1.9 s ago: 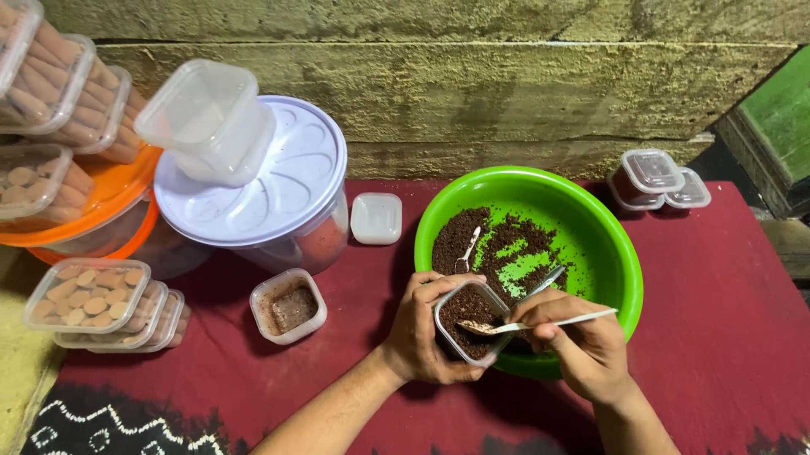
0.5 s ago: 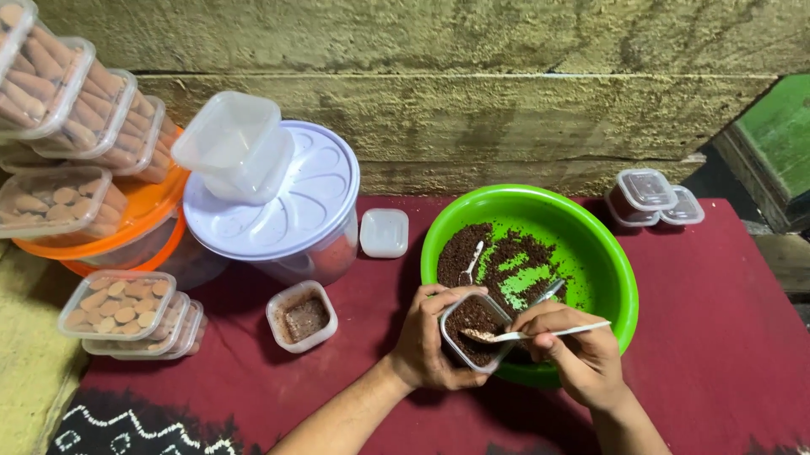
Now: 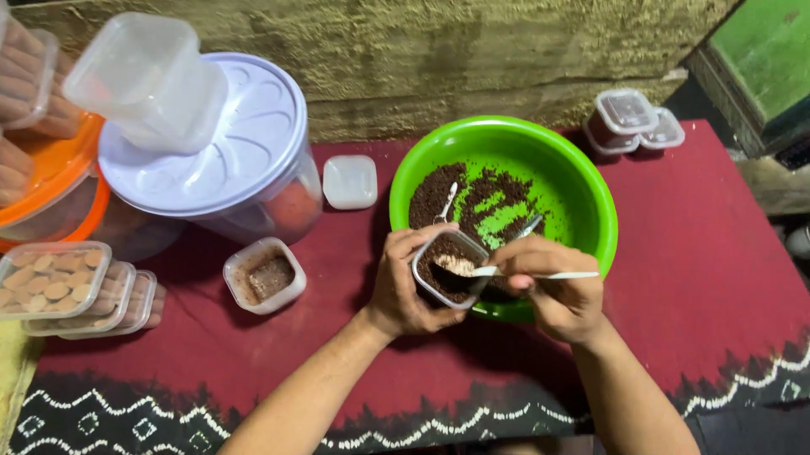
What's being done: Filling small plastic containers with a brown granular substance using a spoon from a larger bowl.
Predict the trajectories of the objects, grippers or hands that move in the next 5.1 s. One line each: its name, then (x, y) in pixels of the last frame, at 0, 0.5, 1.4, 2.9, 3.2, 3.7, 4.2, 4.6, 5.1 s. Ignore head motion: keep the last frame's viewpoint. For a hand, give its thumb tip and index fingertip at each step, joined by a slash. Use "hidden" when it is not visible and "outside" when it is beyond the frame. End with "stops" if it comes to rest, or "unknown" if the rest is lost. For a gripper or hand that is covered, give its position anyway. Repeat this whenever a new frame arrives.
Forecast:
white plastic spoon: (509, 272) (490, 283) (498, 287) (526, 273) (521, 287) (510, 288) (519, 280) (521, 278) (510, 270)
left hand: (472, 318)/(431, 239) (489, 309)/(435, 241) (486, 316)/(436, 244) (471, 300)/(426, 229) (471, 316)/(429, 240) (470, 324)/(431, 242) (477, 332)/(433, 244) (477, 333)/(433, 246) (472, 324)/(432, 249)
right hand: (512, 275)/(498, 276) (488, 297)/(480, 292) (501, 300)/(485, 297) (524, 284)/(508, 272) (528, 301)/(512, 289) (506, 297)/(496, 294) (516, 289)/(506, 283) (516, 284)/(503, 281) (506, 270)/(500, 274)

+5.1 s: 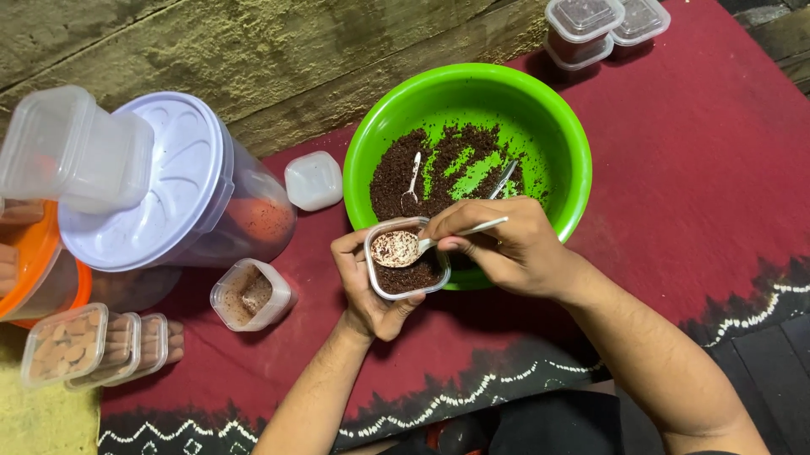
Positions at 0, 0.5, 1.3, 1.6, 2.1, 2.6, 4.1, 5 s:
right hand: (434, 239)/(431, 245) (447, 223)/(440, 227) (445, 232)/(438, 236) (442, 239)/(436, 244) stops

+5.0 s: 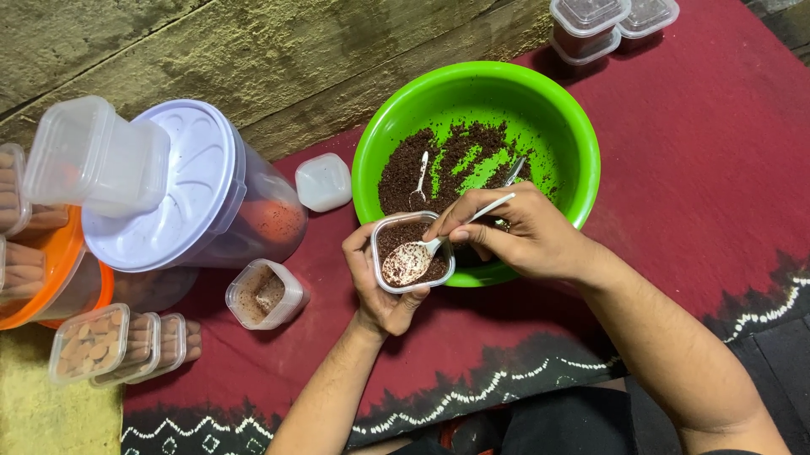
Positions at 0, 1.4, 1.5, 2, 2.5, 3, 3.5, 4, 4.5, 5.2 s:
small clear square container of brown granules: (413, 252) (397, 248) (398, 248) (410, 257) (413, 265) (407, 267) (410, 273) stops
white plastic spoon: (448, 234) (445, 228) (448, 225) (456, 227) (458, 232) (458, 240) (464, 235) (453, 247) (459, 246) (453, 255)
left hand: (432, 290)/(382, 223) (438, 291)/(376, 211) (433, 292)/(386, 214) (428, 304)/(393, 215) (415, 318)/(401, 222) (392, 315)/(399, 219) (392, 325)/(405, 224) (398, 327)/(412, 226) (399, 330)/(415, 228) (400, 327)/(420, 226)
right hand: (446, 234)/(441, 239) (449, 229)/(438, 228) (451, 229)/(441, 224) (456, 227)/(451, 226) (453, 234)/(446, 238) (456, 244)/(448, 246) (461, 237)/(454, 242) (454, 249)/(447, 252) (449, 250)/(443, 255) (452, 256)/(443, 261)

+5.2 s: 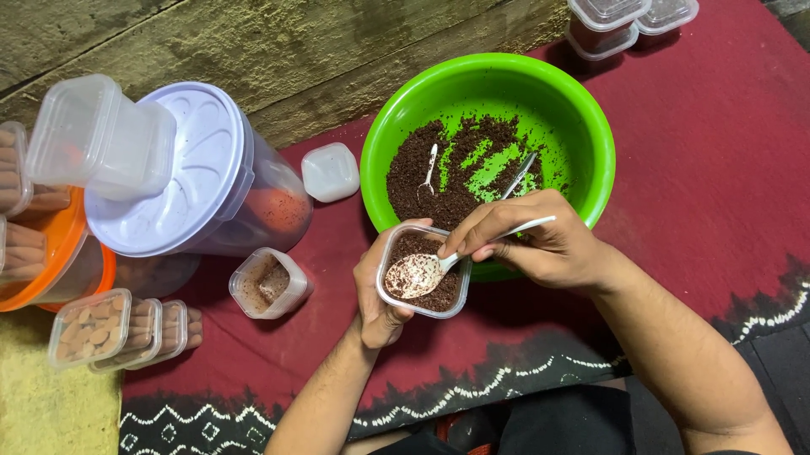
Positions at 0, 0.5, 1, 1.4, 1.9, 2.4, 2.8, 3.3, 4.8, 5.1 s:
small clear square container of brown granules: (424, 270) (419, 274) (420, 279) (411, 279) (388, 218) (382, 208) (370, 213) (360, 213) (384, 219) (377, 220)
white plastic spoon: (467, 252) (472, 240) (478, 244) (490, 242) (537, 132) (554, 127) (535, 121) (497, 196) (434, 174) (409, 220)
left hand: (411, 323)/(431, 221) (395, 320)/(431, 221) (392, 321)/(433, 226) (378, 321)/(429, 228) (417, 253)/(358, 194) (417, 229)/(349, 188) (402, 234)/(339, 191) (389, 231)/(331, 187) (413, 236)/(361, 191) (406, 241)/(356, 191)
right hand: (466, 252)/(457, 257) (479, 239)/(472, 243) (475, 249)/(469, 256) (497, 237)/(489, 240) (533, 126)/(532, 130) (553, 131)/(546, 124) (542, 128)/(543, 119) (507, 194)/(500, 190) (452, 185)/(446, 171) (456, 244)/(412, 229)

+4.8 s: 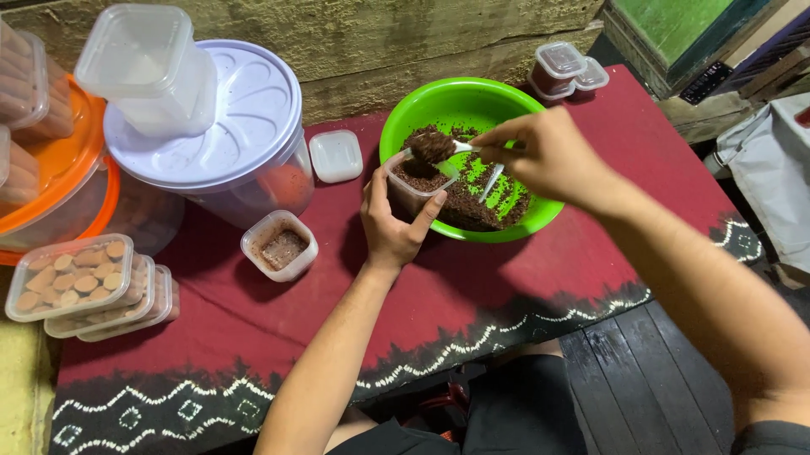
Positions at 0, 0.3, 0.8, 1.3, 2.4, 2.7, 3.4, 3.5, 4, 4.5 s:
small clear square container of brown granules: (420, 181) (418, 180) (461, 209) (429, 295) (423, 324) stops
white plastic spoon: (466, 148) (447, 180) (512, 212) (470, 302) (459, 326) (456, 336) (465, 331) (463, 327) (450, 320) (441, 318)
left hand: (445, 196)/(402, 157) (444, 197)/(399, 156) (478, 243)/(443, 184) (449, 319)/(408, 278) (442, 337)/(391, 315) stops
right hand: (481, 157)/(475, 147) (483, 202)/(451, 186) (530, 223)/(514, 217) (500, 316)/(486, 302) (487, 340)/(465, 324) (487, 350)/(460, 332) (497, 345)/(469, 327) (494, 343)/(469, 324) (477, 340)/(454, 317) (474, 337)/(445, 316)

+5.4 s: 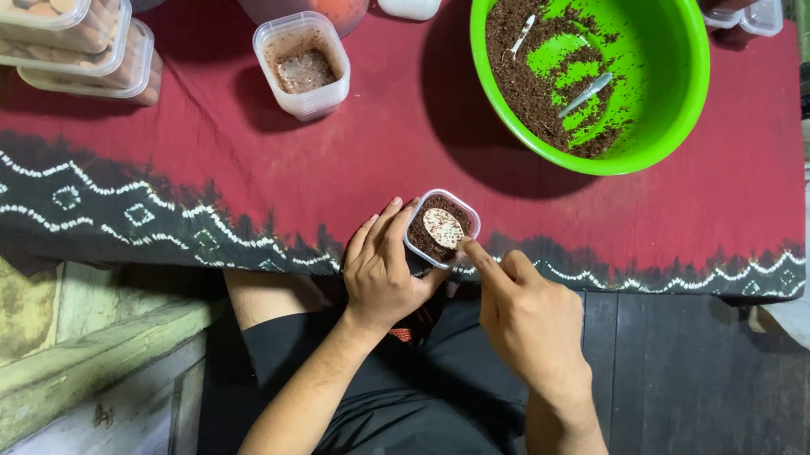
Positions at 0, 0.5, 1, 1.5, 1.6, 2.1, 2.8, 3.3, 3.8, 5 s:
left hand: (460, 252)/(409, 205) (453, 252)/(411, 205) (447, 250)/(412, 206) (447, 252)/(409, 206) (442, 252)/(410, 206) (444, 253)/(410, 206) (447, 254)/(409, 208) (452, 257)/(414, 205) (430, 261)/(412, 175) (447, 252)/(406, 177)
right hand: (491, 271)/(469, 240) (505, 273)/(466, 243) (497, 260)/(474, 231) (497, 260)/(475, 236) (495, 267)/(464, 238) (498, 265)/(464, 238) (501, 254)/(467, 234) (516, 244)/(482, 238) (508, 246)/(474, 242) (503, 243)/(462, 237)

